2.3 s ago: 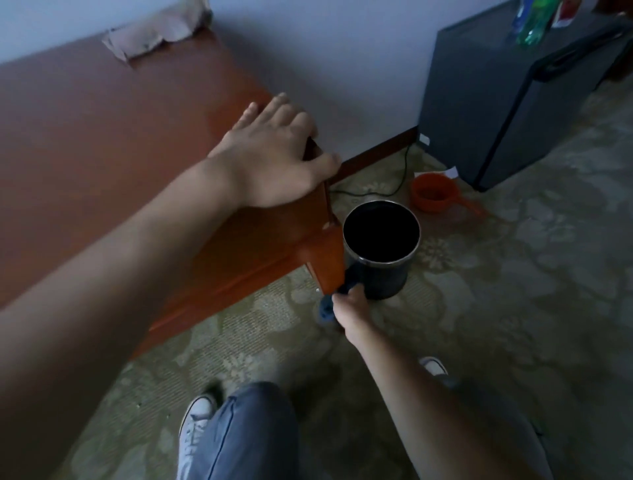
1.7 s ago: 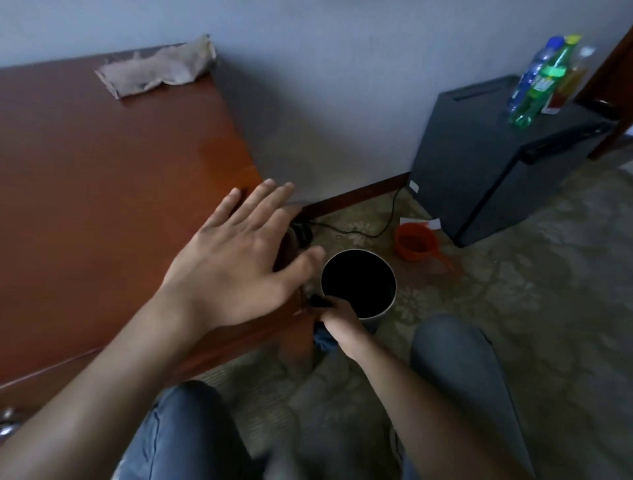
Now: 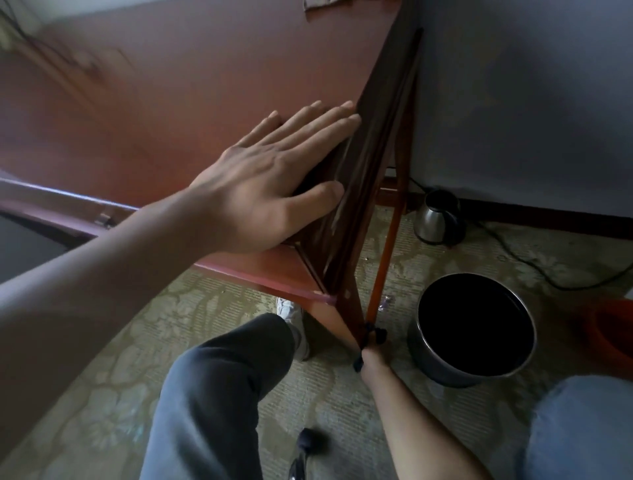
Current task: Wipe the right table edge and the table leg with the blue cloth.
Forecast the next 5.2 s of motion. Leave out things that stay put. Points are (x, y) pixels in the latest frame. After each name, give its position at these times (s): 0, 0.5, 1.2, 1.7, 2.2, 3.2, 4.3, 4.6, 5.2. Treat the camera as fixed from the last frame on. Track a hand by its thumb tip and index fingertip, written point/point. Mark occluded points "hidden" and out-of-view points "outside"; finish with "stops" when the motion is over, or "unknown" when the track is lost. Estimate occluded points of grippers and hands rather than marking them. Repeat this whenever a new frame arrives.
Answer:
dark blue cloth: (372, 341) (369, 332) (364, 315) (368, 287) (364, 284) (375, 228) (348, 260) (357, 247) (352, 244)
left hand: (344, 179)/(359, 106) (338, 193)/(346, 117) (337, 189)/(357, 110) (335, 184)/(345, 101) (338, 180)/(347, 102) (309, 158)/(344, 113) (318, 165)/(346, 109) (317, 163)/(341, 105) (312, 162)/(337, 108)

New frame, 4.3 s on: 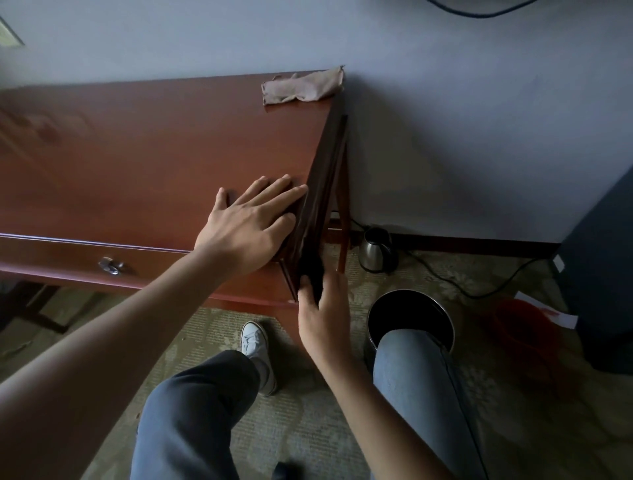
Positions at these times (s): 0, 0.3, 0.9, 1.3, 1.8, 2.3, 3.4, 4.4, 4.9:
dark blue cloth: (313, 274) (318, 264) (315, 261) (321, 248) (315, 235) (316, 194) (332, 184) (338, 169) (332, 237)
left hand: (292, 211)/(305, 177) (291, 210)/(302, 175) (287, 209)/(299, 176) (286, 209)/(300, 176) (278, 210)/(299, 178) (279, 210)/(294, 175) (310, 195)/(310, 156) (308, 199)/(307, 152) (306, 204)/(306, 158)
right hand: (306, 276)/(314, 254) (314, 258)/(310, 247) (306, 253)/(301, 245) (315, 240)/(307, 235) (303, 234)/(302, 218) (310, 195)/(312, 185) (328, 183)/(323, 179) (343, 181)/(337, 155) (324, 239)/(315, 222)

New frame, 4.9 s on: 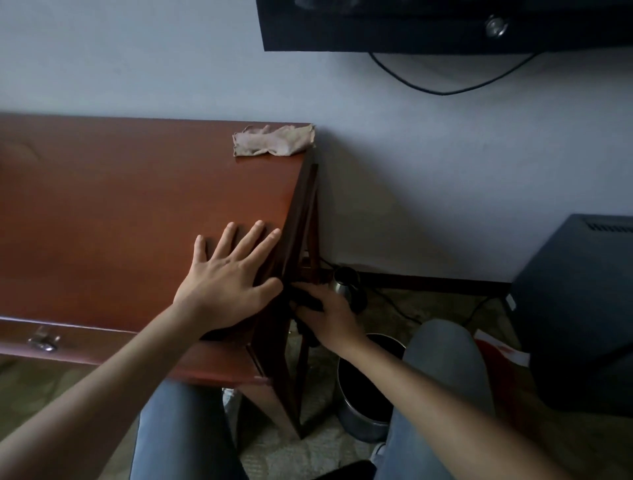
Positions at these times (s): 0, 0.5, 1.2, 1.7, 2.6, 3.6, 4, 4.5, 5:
dark blue cloth: (303, 301) (297, 313) (286, 298) (297, 223) (311, 173) (306, 211) (314, 195) (313, 206) (323, 163)
left hand: (277, 278)/(278, 225) (273, 202)/(284, 182) (276, 199)/(285, 178) (276, 200)/(283, 178) (296, 180)/(295, 164) (307, 174)/(300, 154) stops
right hand: (295, 303)/(286, 285) (281, 320)/(288, 286) (276, 307)/(282, 277) (297, 229)/(303, 214) (310, 177)/(314, 171) (304, 217)/(309, 202) (313, 197)/(316, 190) (311, 208)/(315, 198) (321, 167)/(325, 166)

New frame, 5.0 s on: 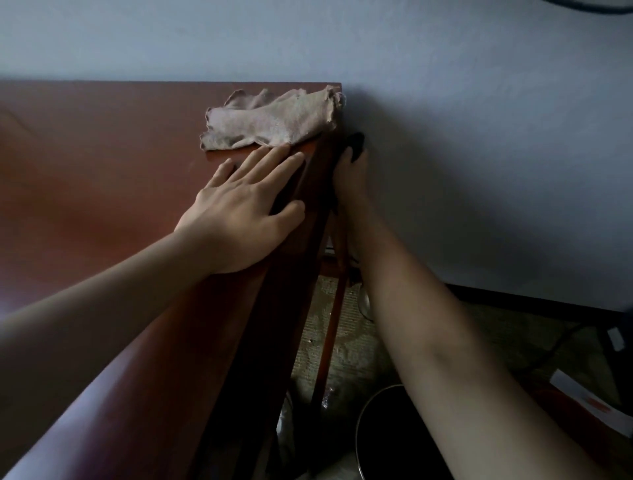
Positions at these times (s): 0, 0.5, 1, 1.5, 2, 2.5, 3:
dark blue cloth: (354, 144) (299, 369) (314, 296) (278, 440) (341, 420) (369, 215) (350, 231)
left hand: (300, 198)/(302, 144) (299, 203)/(294, 159) (270, 312)/(273, 214) (268, 310)/(270, 218) (311, 279)/(323, 256) (329, 240)/(337, 212) (329, 245)/(347, 217)
right hand: (350, 153)/(359, 149) (279, 380)/(308, 345) (306, 303)/(317, 288) (253, 457)/(275, 413) (328, 432)/(346, 400) (368, 219)/(377, 205) (353, 228)/(351, 226)

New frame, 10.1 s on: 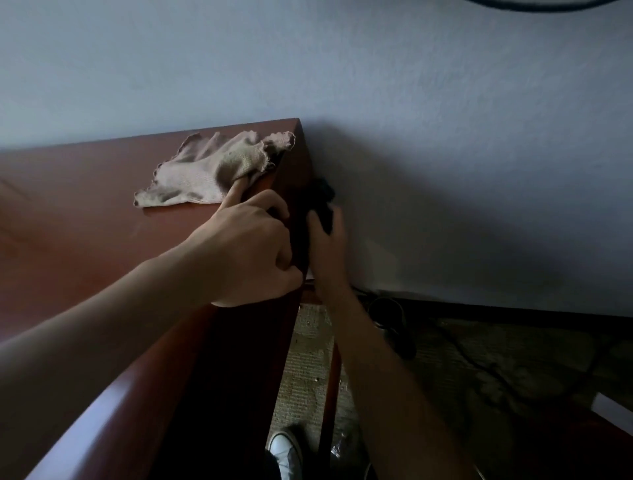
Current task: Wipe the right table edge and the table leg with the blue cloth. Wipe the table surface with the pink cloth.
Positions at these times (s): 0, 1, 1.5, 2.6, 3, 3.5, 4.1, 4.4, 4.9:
dark blue cloth: (318, 201) (318, 158) (248, 415) outside outside outside outside outside outside
left hand: (301, 268)/(261, 277) (291, 223)/(307, 193) (258, 249)/(272, 209) outside/(148, 368) outside/(147, 370) (100, 475)/(165, 392) outside outside outside
right hand: (311, 210)/(314, 205) (310, 174)/(311, 175) (232, 447)/(242, 404) outside outside outside outside outside outside

